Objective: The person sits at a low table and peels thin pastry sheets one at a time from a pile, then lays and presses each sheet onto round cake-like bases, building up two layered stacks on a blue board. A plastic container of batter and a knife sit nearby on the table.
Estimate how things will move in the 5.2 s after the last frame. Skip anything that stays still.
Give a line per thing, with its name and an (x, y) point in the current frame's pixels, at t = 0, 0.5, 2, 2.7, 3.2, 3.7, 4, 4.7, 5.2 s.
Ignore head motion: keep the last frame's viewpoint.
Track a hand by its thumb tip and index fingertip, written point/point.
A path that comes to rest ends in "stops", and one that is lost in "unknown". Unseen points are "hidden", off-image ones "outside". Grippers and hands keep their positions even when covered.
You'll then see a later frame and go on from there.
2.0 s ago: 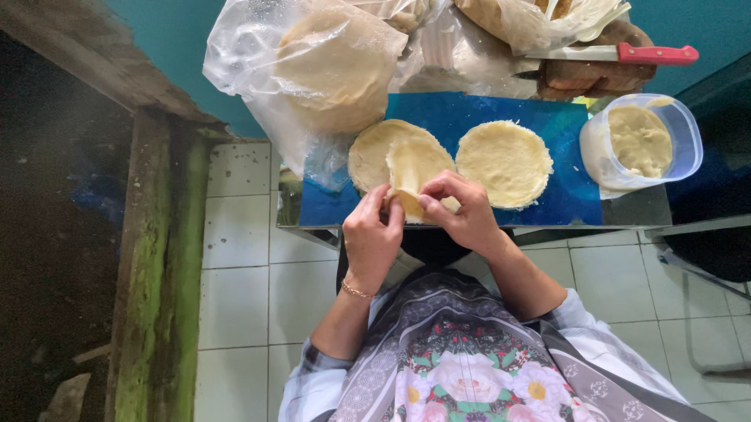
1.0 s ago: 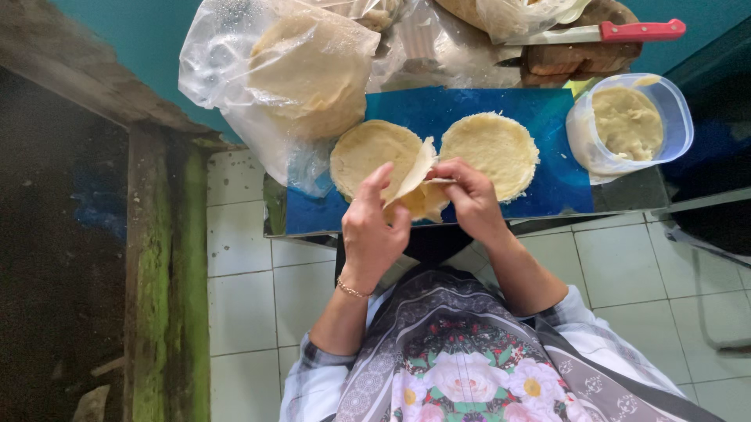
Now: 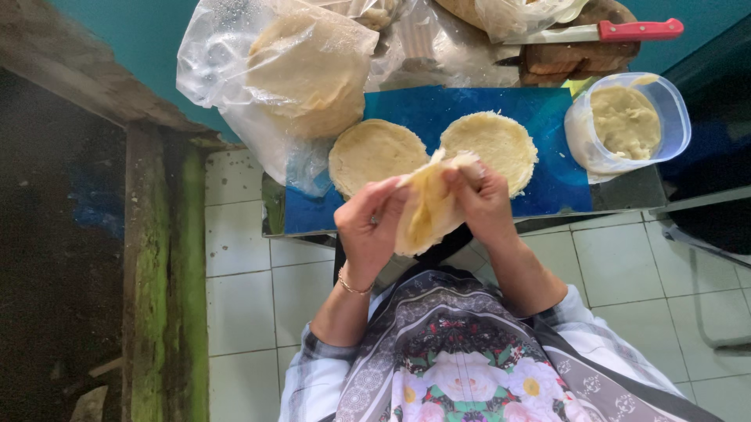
small bunch of thin pastry sheets: (417, 211) (389, 174) (371, 167) (370, 167) (368, 168) (369, 168) (380, 183) (410, 171) (414, 179)
thin round pastry sheet: (452, 188) (485, 153) (482, 151) (481, 156) (482, 156) stops
left hand: (403, 192)/(397, 180) (344, 157)/(345, 151) (344, 164)/(337, 149) (344, 165)/(337, 150) (344, 166)/(337, 150) (347, 167)/(337, 149) (368, 175)/(364, 154) (406, 198)/(399, 179) (446, 245)/(439, 240)
right hand: (451, 174)/(446, 173) (520, 143)/(508, 133) (494, 172)/(482, 156) (501, 156)/(505, 144) (513, 133)/(518, 128) (496, 153)/(497, 140) (453, 168)/(452, 144) (429, 164)/(415, 156) (440, 176)/(430, 157)

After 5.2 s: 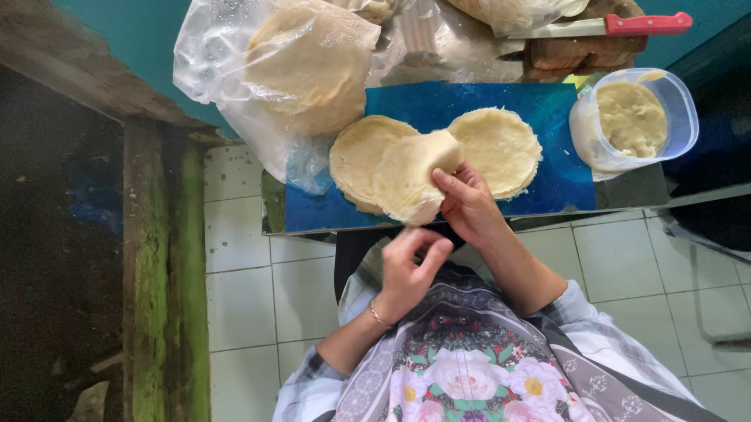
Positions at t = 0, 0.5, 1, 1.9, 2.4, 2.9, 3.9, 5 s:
small bunch of thin pastry sheets: (415, 176) (413, 168) (392, 175) (391, 177) (391, 177) (387, 182) (386, 180) (376, 175)
left hand: (447, 243)/(440, 238) (402, 197)/(408, 186) (393, 216)/(401, 210) (392, 230)/(394, 226) (391, 226)/(392, 232) (387, 222)/(380, 208) (398, 216)/(384, 200) (382, 208)/(368, 193)
right hand: (441, 173)/(432, 154) (441, 170)/(443, 143) (404, 221)/(401, 200) (389, 225)/(389, 213) (398, 211)/(397, 205) (420, 173)/(420, 166) (409, 209)/(406, 205) (399, 203)/(402, 196)

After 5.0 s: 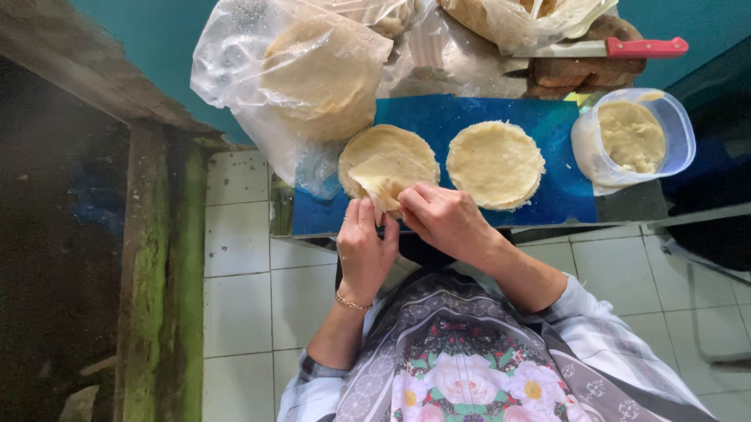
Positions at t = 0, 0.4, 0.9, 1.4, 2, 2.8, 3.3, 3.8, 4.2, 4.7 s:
small bunch of thin pastry sheets: (381, 182) (375, 191) (382, 182) (392, 197) (395, 197) (406, 195) (404, 206) (397, 208) (397, 161) (385, 163)
thin round pastry sheet: hidden hidden hidden hidden hidden hidden hidden (437, 206) (477, 162) (473, 180)
left hand: (387, 214)/(373, 200) (387, 210)/(375, 192) (380, 202)/(373, 194) (379, 204)/(376, 193) (394, 199)/(387, 190) (401, 206)/(396, 200) (394, 202)/(393, 194) (376, 196)/(371, 191) (359, 146)/(355, 145) (430, 194)/(407, 148)
right hand: (404, 210)/(406, 203) (397, 205)/(395, 188) (409, 197)/(398, 183) (411, 198)/(407, 188) (406, 215)/(407, 195) (404, 197)/(411, 185) (423, 191)/(423, 188) (443, 178)/(444, 173) (517, 133)/(511, 134) (482, 161)/(475, 154)

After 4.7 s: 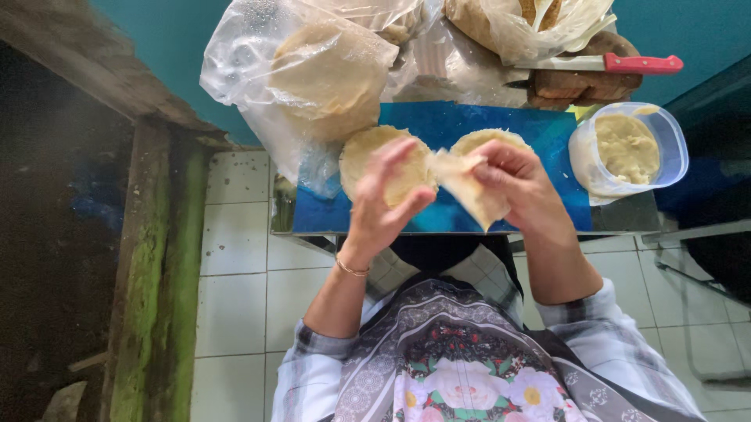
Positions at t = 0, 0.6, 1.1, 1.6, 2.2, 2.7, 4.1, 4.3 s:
small bunch of thin pastry sheets: (383, 159) (383, 159) (383, 159) (383, 159) (383, 159) (383, 159) (381, 168) (381, 176)
thin round pastry sheet: (472, 185) (405, 216) (405, 216) (439, 241) (496, 166) stops
left hand: (429, 197)/(408, 151) (392, 202)/(399, 193) (386, 205)/(391, 197) (418, 239)/(424, 224) (464, 169)/(475, 167) (458, 188)/(463, 187) (396, 227)/(395, 215) (395, 223)/(390, 210)
right hand: (481, 167)/(474, 160) (463, 203)/(445, 183) (450, 207)/(445, 199) (462, 233)/(458, 225) (516, 183)/(518, 176) (510, 202)/(512, 196) (401, 205)/(401, 197) (395, 173)/(398, 167)

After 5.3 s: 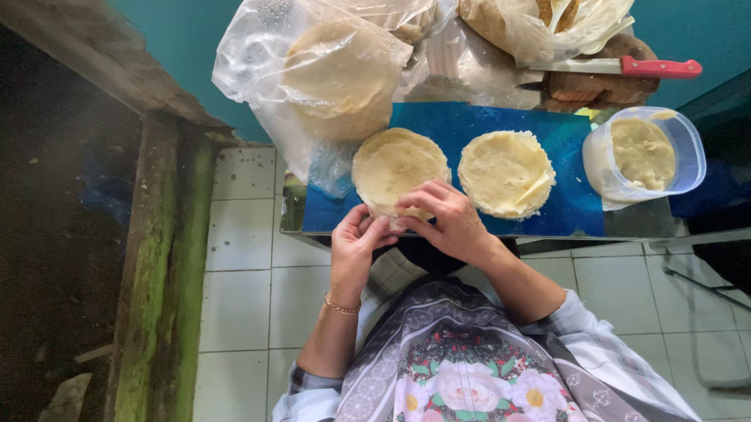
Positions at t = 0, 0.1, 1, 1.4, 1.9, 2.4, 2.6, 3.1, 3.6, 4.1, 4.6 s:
small bunch of thin pastry sheets: (399, 179) (398, 180) (392, 181) (399, 186) (394, 191) (397, 200) (397, 203) (408, 204) (405, 213) (414, 211) (415, 212)
left hand: (381, 218)/(383, 206) (384, 220)/(387, 207) (401, 215)/(397, 202) (408, 211)/(402, 202) (404, 211)/(398, 206) (401, 217)/(389, 206) (397, 214)/(388, 207) (402, 217)/(396, 210) (395, 206)/(389, 203) (410, 219)/(410, 211) (405, 221)/(405, 207)
right hand: (402, 219)/(405, 204) (399, 219)/(403, 203) (414, 212)/(419, 205) (416, 205)/(413, 200) (413, 206)/(417, 193) (416, 211)/(414, 203) (417, 212)/(413, 204) (421, 207)/(431, 202) (427, 203)/(429, 192) (426, 215)/(429, 201) (428, 206)/(432, 201)

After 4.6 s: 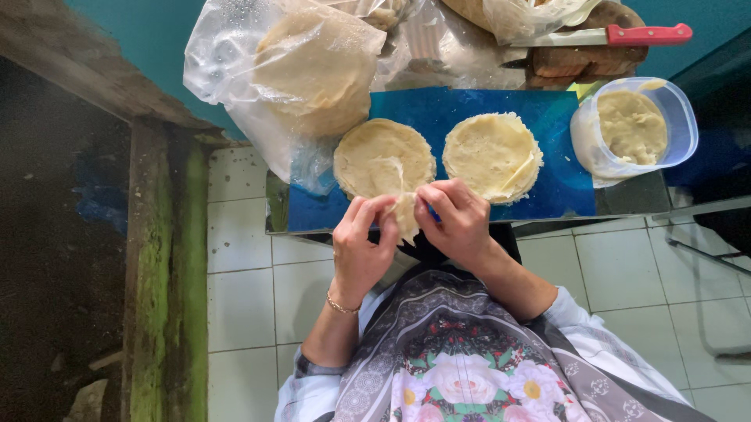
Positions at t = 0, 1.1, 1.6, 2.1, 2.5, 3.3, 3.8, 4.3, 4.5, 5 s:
small bunch of thin pastry sheets: (401, 205) (421, 211) (413, 205) (418, 223) (406, 224) (375, 195) (387, 115) (370, 157) stops
thin round pastry sheet: hidden hidden hidden hidden (438, 213) (482, 172) (581, 153) (495, 194) (488, 209) (498, 150)
left hand: (394, 214)/(393, 200) (412, 206)/(411, 194) (405, 210)/(404, 207) (410, 206)/(405, 201) (392, 211)/(381, 210) (323, 191)/(326, 194) (377, 104)/(375, 107) (449, 194)/(440, 146) (476, 207)/(481, 198) (486, 147)/(492, 110)
right hand: (417, 197)/(420, 192) (425, 201)/(425, 194) (418, 204)/(428, 190) (429, 219)/(431, 212) (439, 196)/(443, 194) (525, 149)/(524, 145) (612, 144)/(607, 130) (521, 176)/(510, 166) (521, 181)/(512, 178) (527, 144)/(528, 145)

